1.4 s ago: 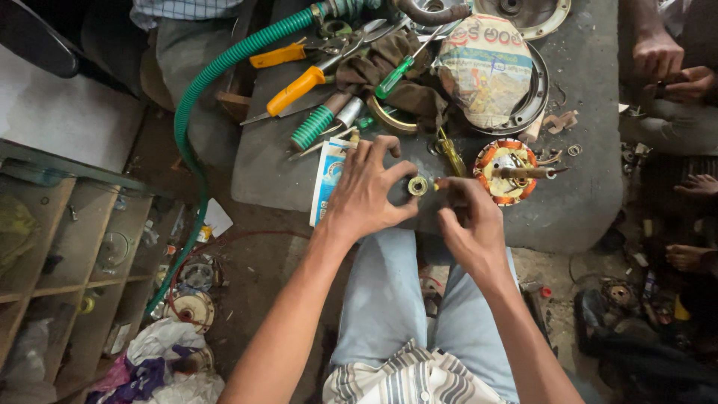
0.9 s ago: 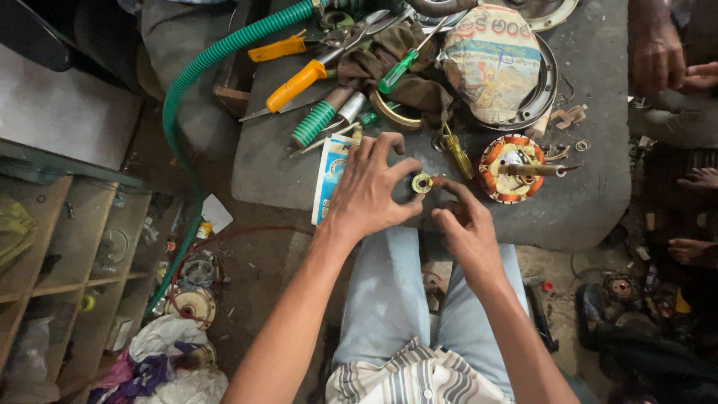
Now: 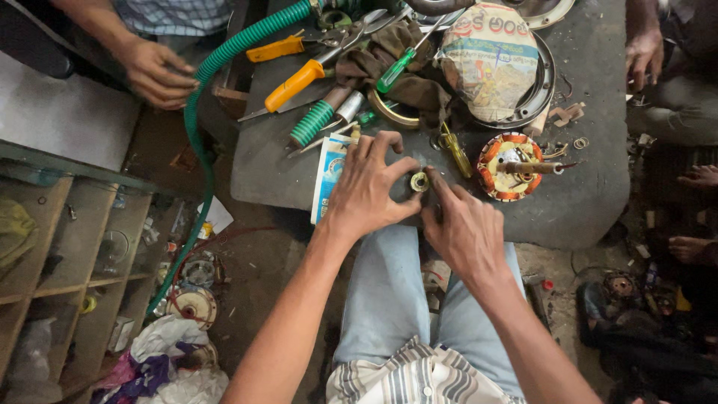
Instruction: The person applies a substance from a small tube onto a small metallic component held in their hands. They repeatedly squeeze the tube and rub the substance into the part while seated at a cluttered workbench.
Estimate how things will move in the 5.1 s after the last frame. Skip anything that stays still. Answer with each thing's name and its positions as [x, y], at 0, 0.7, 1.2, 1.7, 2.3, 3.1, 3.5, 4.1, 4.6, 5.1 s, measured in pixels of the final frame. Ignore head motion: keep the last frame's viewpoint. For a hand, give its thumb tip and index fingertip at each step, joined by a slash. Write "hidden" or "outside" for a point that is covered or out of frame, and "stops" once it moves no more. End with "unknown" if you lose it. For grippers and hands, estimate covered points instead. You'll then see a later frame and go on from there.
right hand: [428, 210]/[431, 167] [427, 215]/[427, 184] [433, 208]/[437, 178] [438, 214]/[433, 184] [437, 207]/[434, 175] [433, 217]/[435, 169] [432, 221]/[428, 173] [433, 227]/[426, 176] [433, 225]/[427, 172] [433, 225]/[430, 170]

